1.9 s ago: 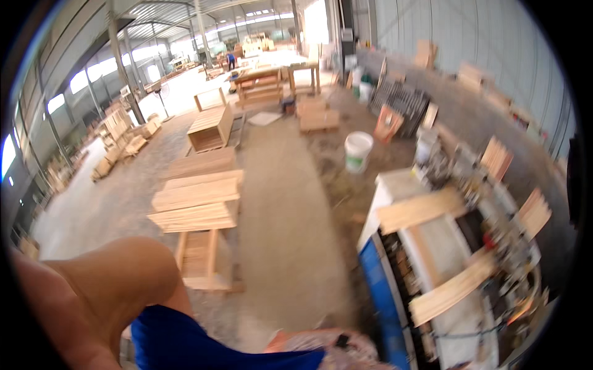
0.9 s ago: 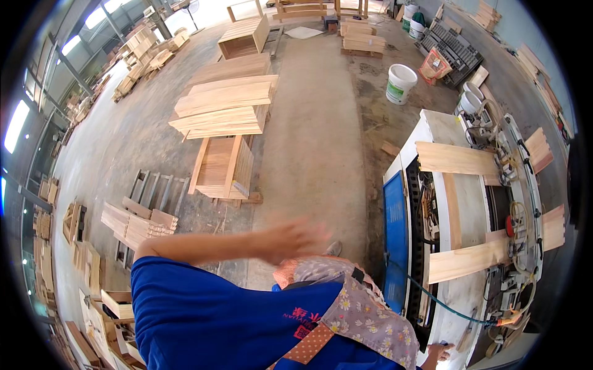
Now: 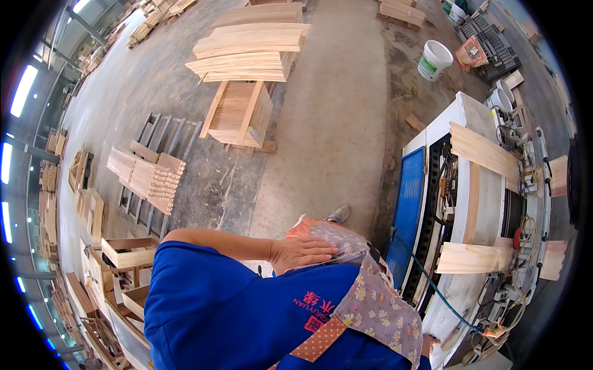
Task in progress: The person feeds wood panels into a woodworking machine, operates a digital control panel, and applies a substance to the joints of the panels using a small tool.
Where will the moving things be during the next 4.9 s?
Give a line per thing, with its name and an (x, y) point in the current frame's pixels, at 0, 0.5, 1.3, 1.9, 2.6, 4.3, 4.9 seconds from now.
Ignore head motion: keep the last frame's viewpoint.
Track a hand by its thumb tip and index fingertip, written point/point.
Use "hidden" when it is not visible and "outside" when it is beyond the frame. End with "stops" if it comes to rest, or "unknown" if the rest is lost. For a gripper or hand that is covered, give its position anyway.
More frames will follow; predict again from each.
right hand: (421, 332)/(442, 339) (416, 335)/(438, 344) (416, 336)/(437, 344) (431, 338)/(424, 356) (434, 337)/(425, 353) (423, 337)/(429, 353) (430, 333)/(427, 351)

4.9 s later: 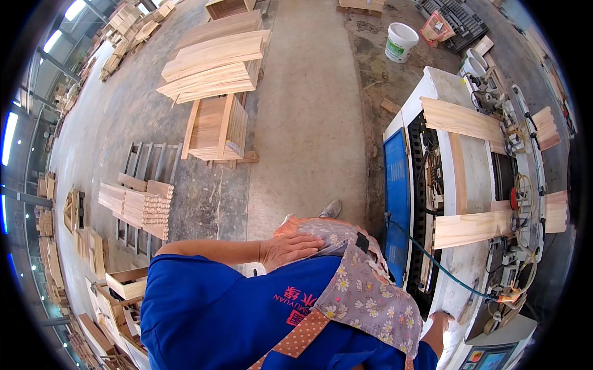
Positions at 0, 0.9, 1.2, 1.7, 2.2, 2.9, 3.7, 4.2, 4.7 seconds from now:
right hand: (445, 312)/(445, 330) (433, 318)/(454, 324) (451, 319)/(443, 337) (444, 317)/(445, 336) (444, 316)/(445, 335) (440, 316)/(448, 332) (451, 318)/(443, 336) (448, 318)/(444, 336) (445, 316)/(446, 334)

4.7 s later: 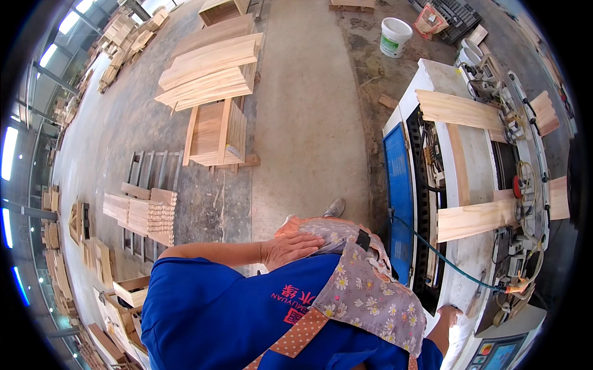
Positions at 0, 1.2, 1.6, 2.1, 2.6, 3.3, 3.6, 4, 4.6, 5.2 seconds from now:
left hand: (299, 269)/(317, 248) (303, 263)/(318, 249) (302, 265)/(318, 249) (300, 269)/(317, 249) (300, 268)/(318, 248) (299, 269)/(317, 248) (300, 269)/(319, 248) (302, 264)/(319, 246) (304, 243)/(319, 231) (299, 251)/(314, 240)

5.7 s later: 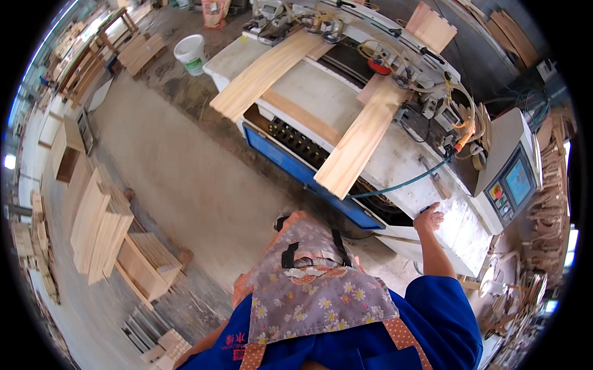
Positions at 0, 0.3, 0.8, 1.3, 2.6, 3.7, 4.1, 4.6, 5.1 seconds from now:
short dovetailed wood panel: outside outside outside outside outside outside outside (298, 4) (364, 47)
narrow reddish wood strip: outside outside outside outside outside (371, 10) (367, 24) (351, 0) (351, 0)
left hand: (262, 290)/(261, 275) (254, 250)/(257, 233) (242, 183)/(248, 166) (237, 36)/(236, 40) (244, 30)/(245, 35) outside/(250, 3) (256, 5)/(260, 11) (284, 7)/(294, 16) (347, 37)/(362, 55)
right hand: (425, 216)/(439, 202) (424, 222)/(438, 207) (418, 234)/(437, 216) (441, 176)/(445, 161) outside (418, 10)/(418, 13) (401, 33)/(414, 36) (326, 23)/(327, 25) (366, 71)/(361, 70)

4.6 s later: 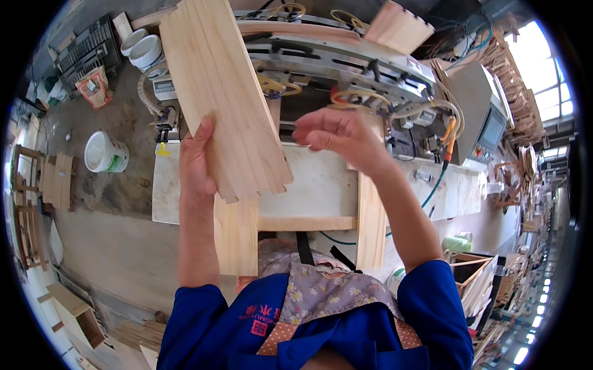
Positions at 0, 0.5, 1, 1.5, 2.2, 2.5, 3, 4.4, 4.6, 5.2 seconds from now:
short dovetailed wood panel: (225, 97) (391, 176) (429, 205) (443, 204) (451, 196) (429, 221) (413, 225) (458, 207) stops
long dovetailed wood board: (236, 227) (236, 227) (236, 227) (236, 227) (236, 227) (236, 227) (236, 227) (246, 248) (264, 273) (232, 238)
left hand: (206, 119)/(221, 110) (354, 158)/(369, 160) (408, 195)/(401, 180) (433, 210)/(416, 184) (413, 232)/(418, 213) (408, 246)/(430, 220) (398, 250)/(396, 231) (254, 299)/(225, 275) (258, 330)/(250, 309) (178, 275)/(172, 280)
right hand: (308, 138)/(299, 124) (411, 238)/(393, 217) (414, 272)/(410, 256) (434, 258)/(421, 261) (427, 240)/(424, 211) (434, 238)/(430, 217) (428, 235)/(419, 219) (433, 222)/(429, 215) (434, 213)/(429, 205) (432, 227)/(429, 220)

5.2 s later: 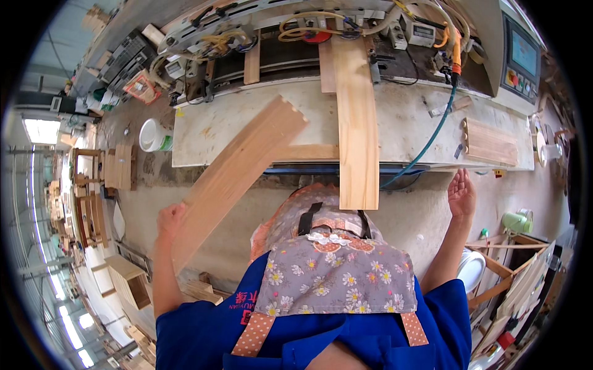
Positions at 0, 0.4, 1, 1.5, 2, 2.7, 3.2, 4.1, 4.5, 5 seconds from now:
short dovetailed wood panel: outside outside outside outside outside outside outside (471, 132) (495, 164) (510, 156)
long dovetailed wood board: (232, 176) (255, 134) (306, 121) (306, 136) stops
left hand: (182, 205)/(179, 211) (199, 135)/(193, 141) (277, 108)/(270, 107) (285, 1)/outside outside outside unknown
right hand: (466, 176)/(463, 167) (451, 205)/(451, 197) (417, 235)/(421, 227) (419, 183)/(425, 174) (439, 91)/(458, 107) (449, 84)/(455, 89) outside (451, 178)/(458, 150) (488, 178)/(489, 172) (473, 191)/(473, 187)

